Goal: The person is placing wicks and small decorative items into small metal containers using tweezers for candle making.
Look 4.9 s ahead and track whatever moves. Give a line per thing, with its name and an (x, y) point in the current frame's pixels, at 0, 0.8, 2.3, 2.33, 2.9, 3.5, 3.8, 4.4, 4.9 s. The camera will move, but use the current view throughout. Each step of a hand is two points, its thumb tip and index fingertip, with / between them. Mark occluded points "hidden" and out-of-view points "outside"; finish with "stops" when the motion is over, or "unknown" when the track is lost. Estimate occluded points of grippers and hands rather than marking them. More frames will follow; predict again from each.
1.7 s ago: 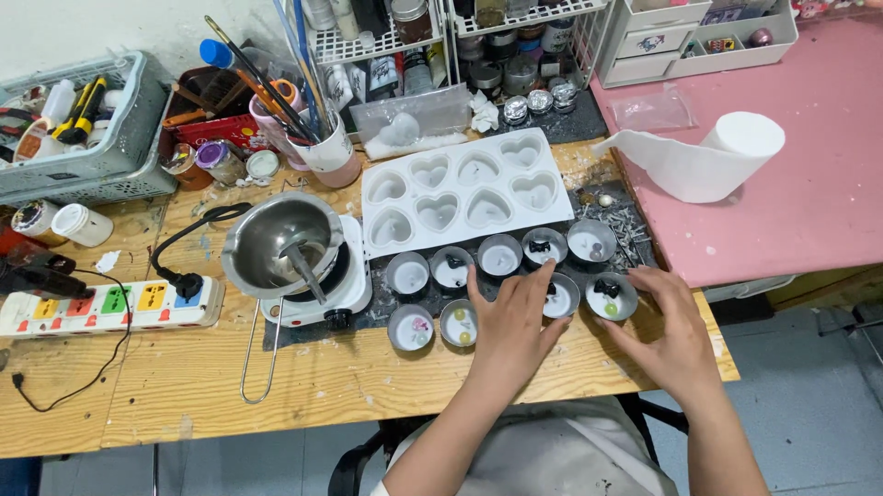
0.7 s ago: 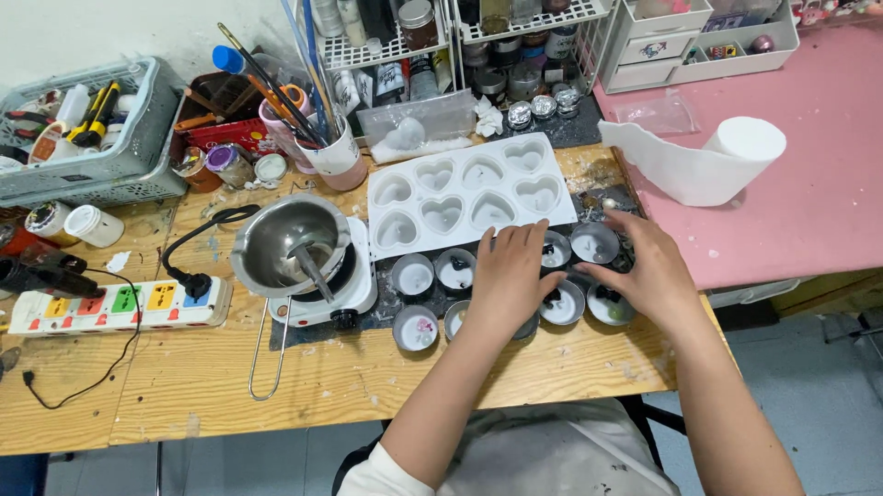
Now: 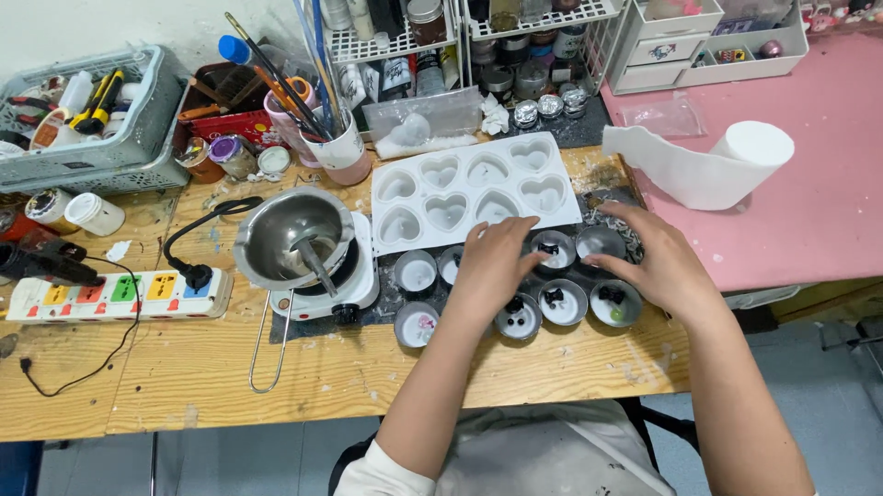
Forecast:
metal tweezers: hidden hidden hidden hidden (642, 274) (644, 249) (656, 209) (578, 169) (573, 171)
left hand: (543, 259)/(533, 219) (513, 286)/(502, 235) (491, 261)/(482, 236) (491, 261)/(481, 236) (494, 260)/(487, 233) (532, 248)/(519, 224) (540, 242)/(525, 219) (546, 246)/(526, 222) (547, 246)/(526, 220)
right hand: (590, 263)/(604, 207) (557, 276)/(554, 224) (570, 197)/(589, 204) (571, 197)/(589, 204) (595, 183)/(600, 173) (633, 266)/(649, 256) (658, 237)/(666, 223) (580, 197)/(578, 177) (573, 197)/(568, 179)

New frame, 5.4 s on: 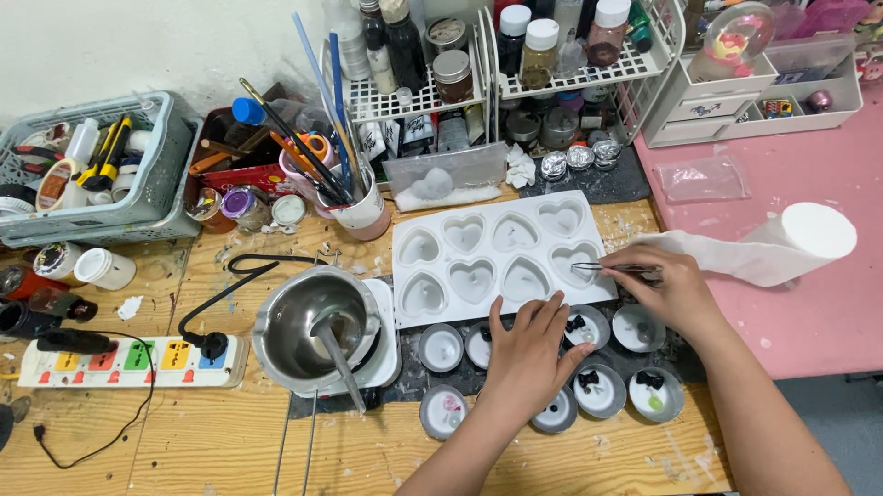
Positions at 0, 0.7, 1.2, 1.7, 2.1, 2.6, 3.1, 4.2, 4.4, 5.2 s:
metal tweezers: (618, 267) (618, 252) (623, 226) (590, 213) (589, 211) (579, 200) (571, 200) (584, 197) (571, 228) (553, 267)
right hand: (609, 276)/(605, 261) (610, 259)/(608, 252) (617, 232)/(615, 218) (582, 222)/(585, 210) (581, 215)/(586, 209) (573, 208)/(578, 201) (564, 205)/(569, 199) (581, 204)/(588, 194) (570, 238)/(572, 225) (554, 273)/(555, 260)

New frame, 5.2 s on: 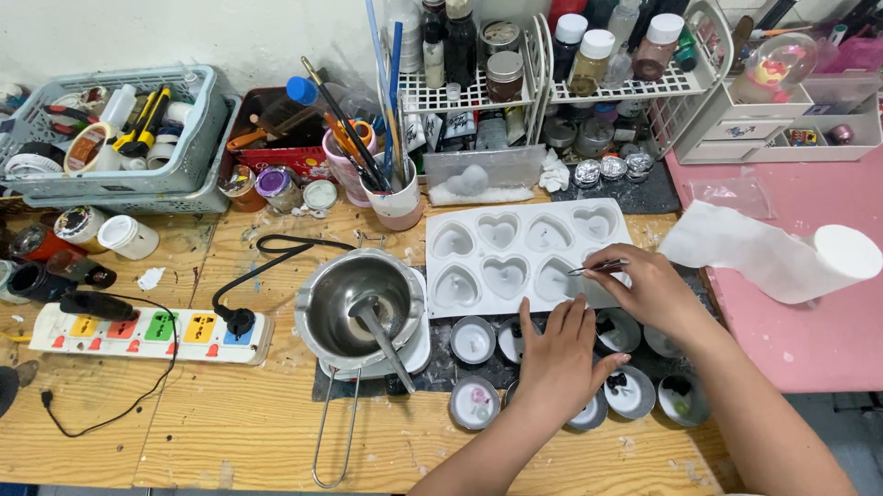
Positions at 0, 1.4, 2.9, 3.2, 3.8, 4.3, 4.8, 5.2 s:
metal tweezers: (597, 267) (581, 268) (519, 211) (523, 205) (503, 208) (473, 215) stops
right hand: (590, 276)/(590, 263) (579, 276)/(572, 266) (514, 217)/(514, 212) (520, 211)/(520, 207) (498, 217)/(497, 211) (466, 222)/(468, 218) stops

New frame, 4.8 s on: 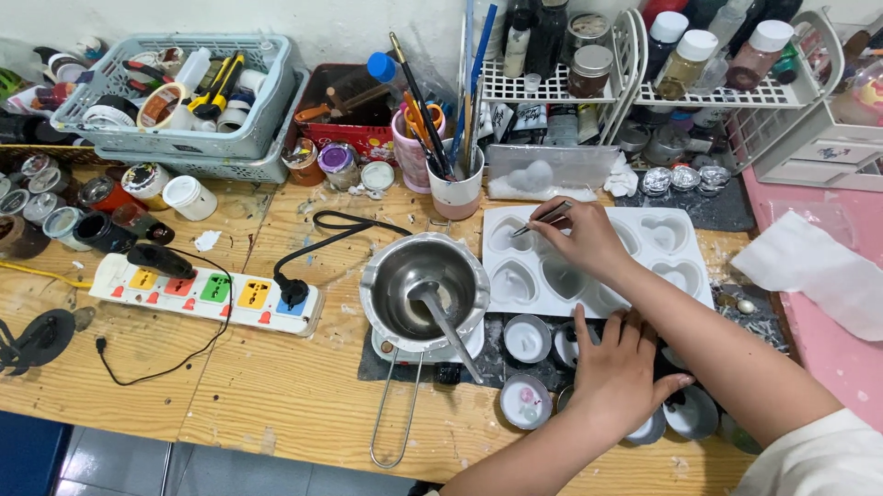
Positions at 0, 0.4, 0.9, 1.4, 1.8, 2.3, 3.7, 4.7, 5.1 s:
metal tweezers: (541, 219) (538, 222) (539, 222) (610, 219) (795, 347) (880, 423) outside (677, 407) (675, 403)
left hand: (687, 381)/(645, 318) (688, 385)/(649, 319) (687, 385)/(648, 320) (692, 387)/(649, 321) (701, 400)/(668, 329) (548, 359)/(546, 336) (530, 344)/(533, 339) (586, 372)/(583, 364) (577, 362)/(573, 357)
right hand: (534, 226)/(536, 221) (531, 228)/(533, 224) (531, 227)/(533, 223) (603, 227)/(605, 215) (779, 342)/(794, 339) (854, 412)/(861, 403) (859, 425)/(859, 422) (660, 411)/(666, 393) (659, 409)/(667, 391)

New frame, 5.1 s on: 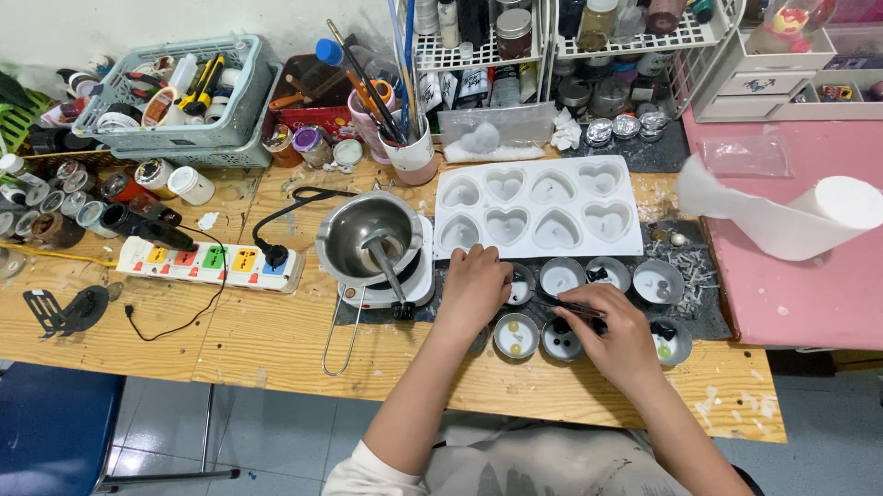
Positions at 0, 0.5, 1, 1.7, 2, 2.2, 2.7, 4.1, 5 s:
metal tweezers: (573, 307) (571, 310) (551, 297) (515, 294) (514, 296) (515, 298) (515, 301) (518, 305) (590, 301)
left hand: (506, 289)/(501, 285) (504, 289)/(501, 289) (502, 314)/(498, 269) (500, 315)/(497, 268) (501, 314)/(497, 268) (501, 314)/(497, 268) (501, 314)/(496, 268) (501, 313)/(497, 267) (507, 303)/(500, 267)
right hand: (560, 314)/(565, 297) (559, 314)/(564, 298) (554, 307)/(556, 292) (532, 308)/(532, 296) (531, 309)/(532, 297) (532, 309)/(532, 298) (532, 311)/(532, 299) (530, 311)/(530, 299) (600, 305)/(601, 295)

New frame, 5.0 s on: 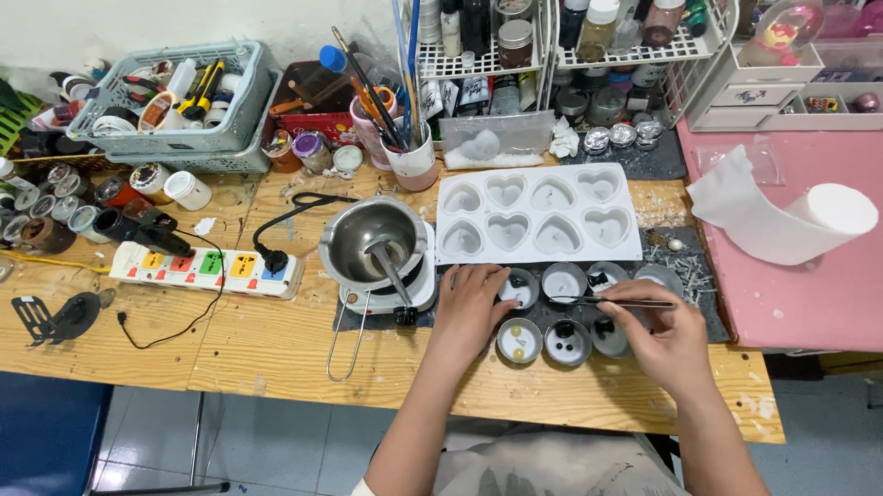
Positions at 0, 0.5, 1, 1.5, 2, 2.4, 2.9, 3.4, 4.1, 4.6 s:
metal tweezers: (614, 302) (670, 371) (810, 344) (774, 346) (739, 348) (739, 348) (739, 348) (739, 348) hidden hidden
left hand: (515, 306)/(509, 270) (571, 361)/(575, 361) (524, 330)/(523, 325) (486, 328)/(484, 314) (544, 372)/(521, 325) (583, 369)/(564, 320) (583, 363)/(557, 316) (613, 371)/(597, 317) (624, 362)/(606, 315) (604, 370)/(570, 309)
right hand: (608, 308)/(610, 299) (645, 379)/(650, 367) (763, 340)/(773, 330) (717, 351)/(711, 315) (618, 381)/(652, 322) (607, 365)/(640, 315) (641, 373)/(695, 311) (666, 373)/(697, 319) (656, 368)/(681, 317) (666, 324)/(710, 278)

